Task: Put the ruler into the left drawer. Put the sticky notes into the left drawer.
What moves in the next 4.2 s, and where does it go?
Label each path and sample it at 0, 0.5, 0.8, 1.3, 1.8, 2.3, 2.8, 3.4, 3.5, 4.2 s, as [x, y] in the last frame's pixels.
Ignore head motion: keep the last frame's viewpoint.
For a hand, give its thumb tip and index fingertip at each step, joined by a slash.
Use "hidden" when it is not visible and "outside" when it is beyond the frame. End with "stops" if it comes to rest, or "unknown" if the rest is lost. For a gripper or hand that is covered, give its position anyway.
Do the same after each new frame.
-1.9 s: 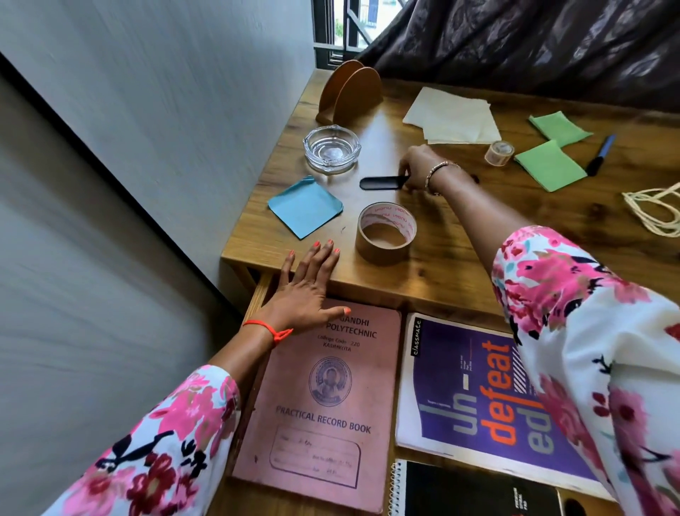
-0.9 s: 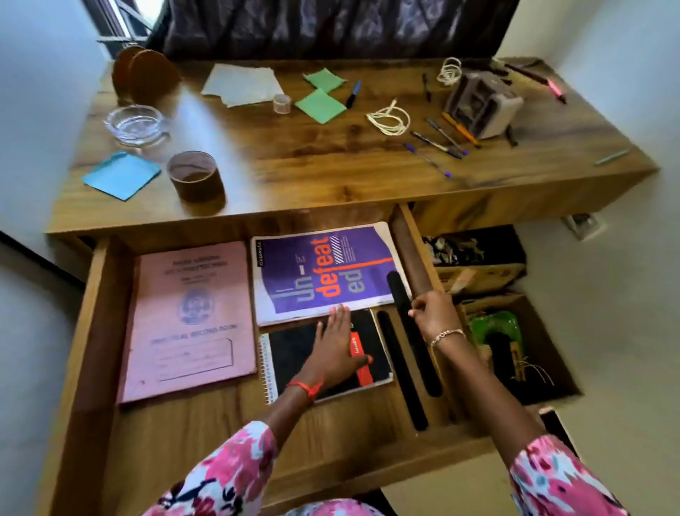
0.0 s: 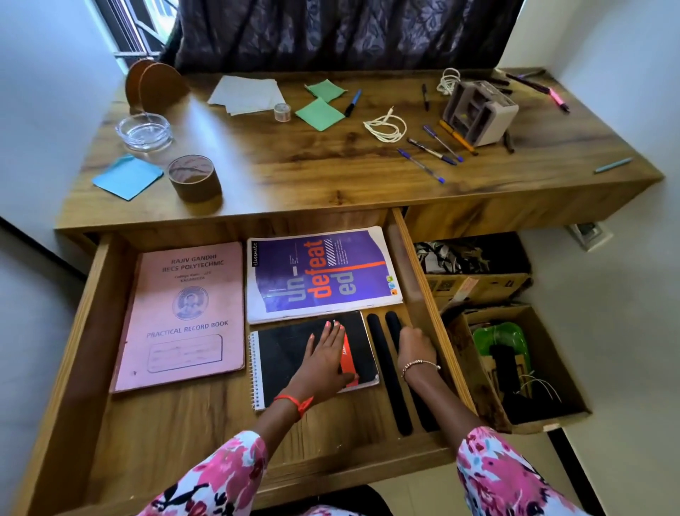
blue sticky notes: [129, 177] [129, 177] [129, 177] [129, 177] [129, 177] [125, 238] [125, 416] [113, 427] [109, 429] [112, 447]
left hand: [353, 368]/[341, 319] [307, 310]/[290, 271] [251, 276]/[235, 245] [124, 254]/[93, 218] [129, 272]/[92, 221] [112, 270]/[89, 231] [110, 392]/[122, 356] [133, 428]/[141, 377] [136, 425]/[146, 375] [272, 396]/[270, 333]
right hand: [408, 346]/[401, 340] [390, 302]/[393, 299] [352, 260]/[355, 264] [163, 216]/[167, 215] [118, 216]/[126, 192] [146, 254]/[142, 256] [149, 427]/[154, 430] [160, 462]/[146, 448] [161, 459]/[146, 446] [305, 381]/[302, 373]

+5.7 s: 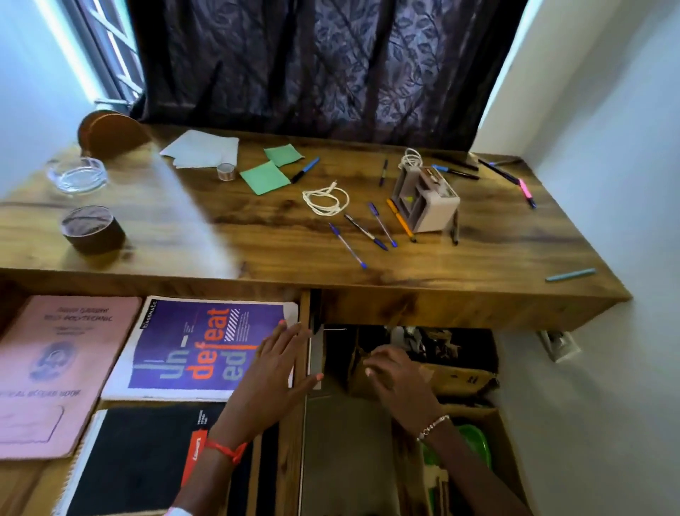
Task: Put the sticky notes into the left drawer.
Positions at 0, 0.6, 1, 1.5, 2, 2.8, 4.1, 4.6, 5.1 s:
green sticky notes: [265, 178] [265, 178] [265, 178] [265, 178] [265, 178] [264, 176] [274, 186] [268, 228] [246, 322]
green sticky notes: [283, 154] [283, 154] [283, 154] [283, 154] [282, 155] [313, 145] [324, 154] [310, 205] [284, 305]
left hand: [322, 369]/[311, 324] [300, 290]/[290, 274] [290, 231]/[276, 225] [269, 172]/[238, 187] [266, 181]/[239, 191] [258, 180]/[244, 185] [278, 174]/[263, 162] [258, 216]/[256, 222] [238, 311]/[241, 314]
right hand: [368, 366]/[361, 356] [366, 256]/[360, 257] [351, 186]/[345, 189] [307, 138]/[315, 145] [287, 160]/[295, 151] [321, 157]/[323, 156] [334, 158]/[334, 164] [321, 203]/[323, 200] [297, 295]/[297, 296]

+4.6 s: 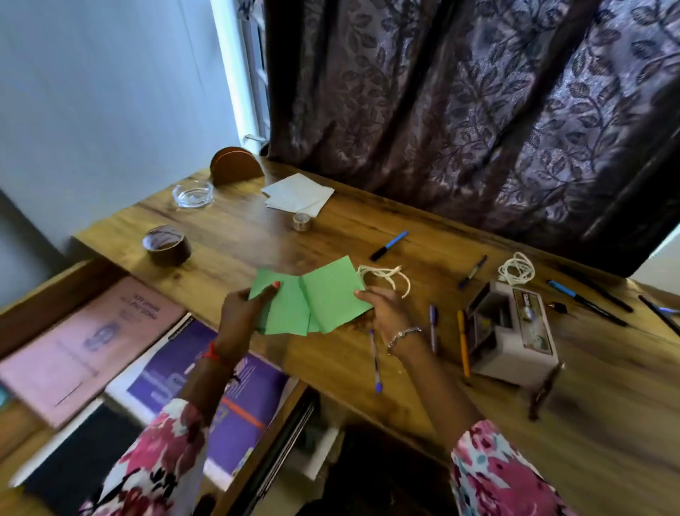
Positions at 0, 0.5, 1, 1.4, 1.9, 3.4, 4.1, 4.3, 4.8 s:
green sticky notes: [282, 303] [199, 403] [32, 492] outside outside outside outside outside outside
green sticky notes: [336, 294] [241, 406] outside outside [73, 457] outside outside outside outside
left hand: [278, 287]/[278, 291] [200, 386]/[201, 391] [35, 501]/[44, 488] outside outside outside outside outside outside
right hand: [352, 294]/[352, 295] [264, 399]/[259, 403] outside outside [88, 467]/[97, 450] [19, 442]/[33, 420] [9, 453]/[31, 443] [14, 447]/[40, 429] [13, 442]/[38, 427]

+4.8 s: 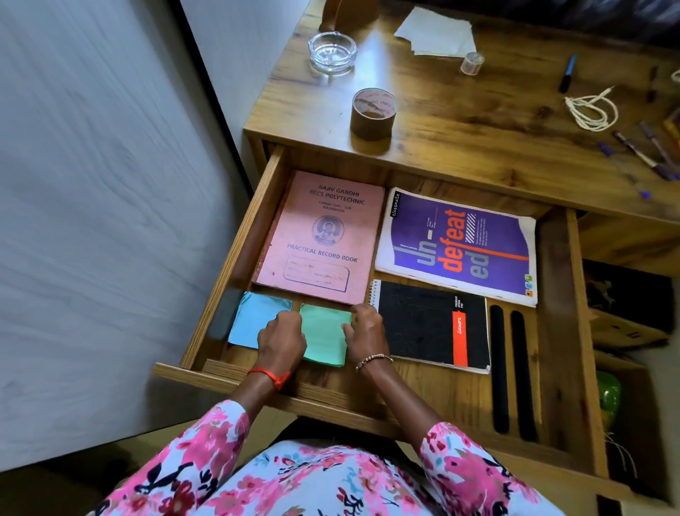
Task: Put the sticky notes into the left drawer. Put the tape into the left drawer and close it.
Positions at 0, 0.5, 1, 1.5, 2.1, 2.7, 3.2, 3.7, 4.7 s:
large brown tape roll: [373, 113] [373, 113] [373, 113] [373, 113] [373, 113] [373, 113] [373, 113] [373, 113] [402, 380]
left hand: [295, 327]/[291, 325] [367, 328]/[368, 285] [428, 353]/[429, 283] [390, 358]/[398, 313] [378, 336]/[400, 309] [377, 328]/[399, 305] [362, 287]/[365, 241] [301, 235]/[283, 185] [361, 270]/[360, 223]
right hand: [347, 322]/[351, 308] [404, 335]/[401, 329] [522, 345]/[511, 338] [479, 374]/[468, 349] [469, 365]/[457, 342] [465, 363]/[457, 345] [436, 263]/[439, 240] [371, 146]/[378, 111] [425, 390]/[418, 379]

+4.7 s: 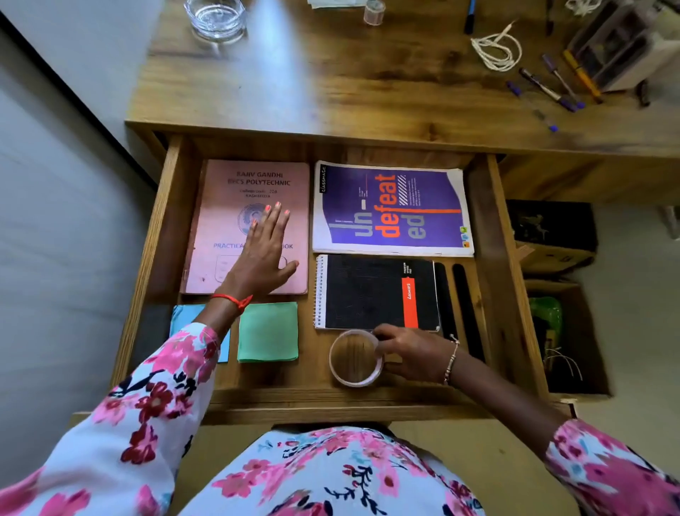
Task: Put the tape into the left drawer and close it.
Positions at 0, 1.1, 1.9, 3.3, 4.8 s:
large brown tape roll: [356, 359] hidden hidden [375, 359] [375, 359]
small clear tape roll: [374, 12] [374, 12] [381, 13] [433, 321] hidden
left hand: [296, 256]/[284, 207] [322, 119]/[308, 82] [324, 100]/[313, 78] [322, 150]/[310, 113] [539, 219]/[529, 173]
right hand: [380, 363]/[372, 353] [399, 88]/[390, 76] [372, 36]/[379, 11] [421, 331]/[423, 309] outside/[671, 300]

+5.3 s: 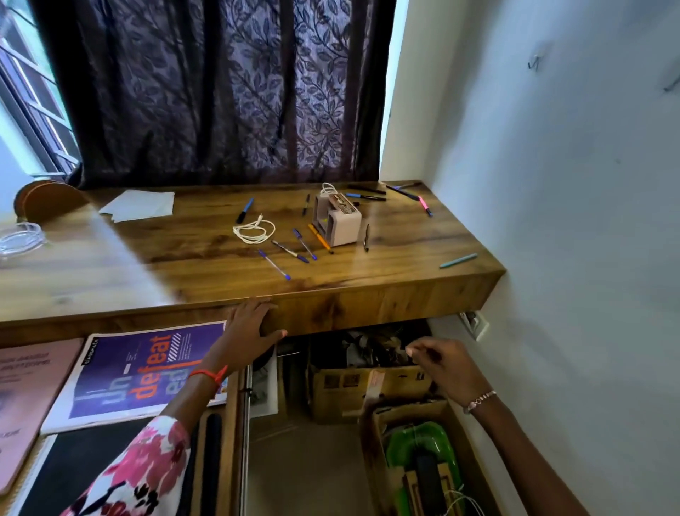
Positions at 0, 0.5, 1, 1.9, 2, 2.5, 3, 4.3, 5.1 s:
small black sharpener: hidden [356, 199] [356, 199] [358, 209] [360, 211] [372, 187] [291, 322] outside outside
left hand: [284, 329]/[277, 303] [295, 288]/[287, 264] [264, 267]/[252, 258] [267, 256]/[250, 251] [268, 256]/[251, 250] [264, 278]/[250, 264] [166, 445]/[156, 418] outside outside
right hand: [409, 350]/[405, 350] [399, 271]/[399, 275] [385, 215]/[383, 217] [357, 210]/[355, 208] [359, 212]/[358, 210] [369, 187]/[369, 184] [288, 328]/[284, 319] outside outside

